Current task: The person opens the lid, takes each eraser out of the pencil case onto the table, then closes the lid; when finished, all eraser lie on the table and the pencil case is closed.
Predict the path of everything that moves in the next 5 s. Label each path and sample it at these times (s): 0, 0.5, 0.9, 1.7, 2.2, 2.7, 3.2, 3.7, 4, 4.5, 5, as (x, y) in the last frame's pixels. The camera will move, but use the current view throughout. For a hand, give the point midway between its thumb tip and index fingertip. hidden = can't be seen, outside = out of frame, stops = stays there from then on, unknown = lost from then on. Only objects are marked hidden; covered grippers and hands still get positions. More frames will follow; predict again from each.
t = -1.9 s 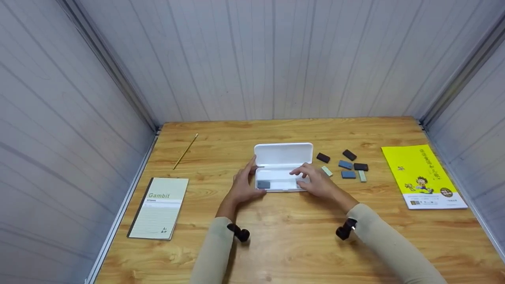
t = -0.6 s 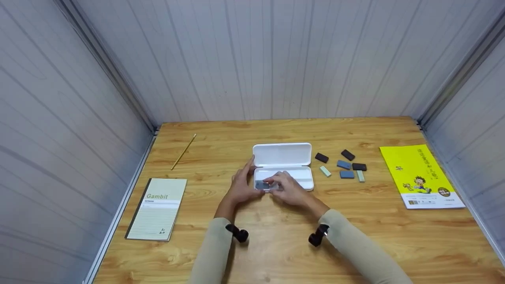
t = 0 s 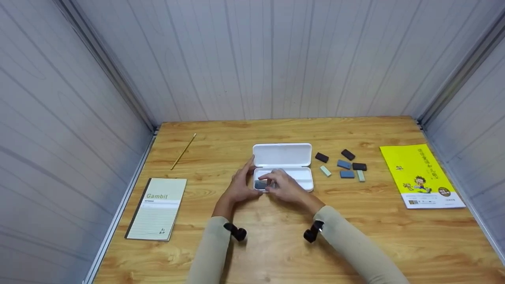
gray eraser: (260, 185) (263, 184) (265, 183) (270, 177) (278, 176) (294, 175) (316, 176) (333, 179) stops
right hand: (260, 183) (258, 184) (261, 182) (265, 178) (272, 177) (287, 174) (308, 174) (326, 178) (327, 180) (328, 178) (324, 172)

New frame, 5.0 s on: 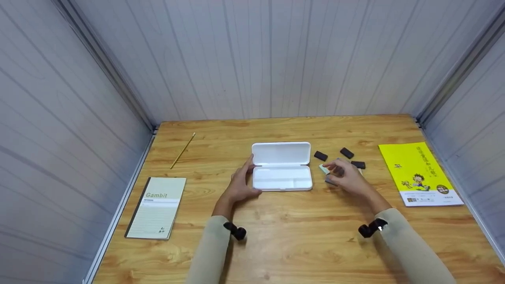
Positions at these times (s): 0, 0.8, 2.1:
right hand: (323, 170) (309, 149) (305, 161)

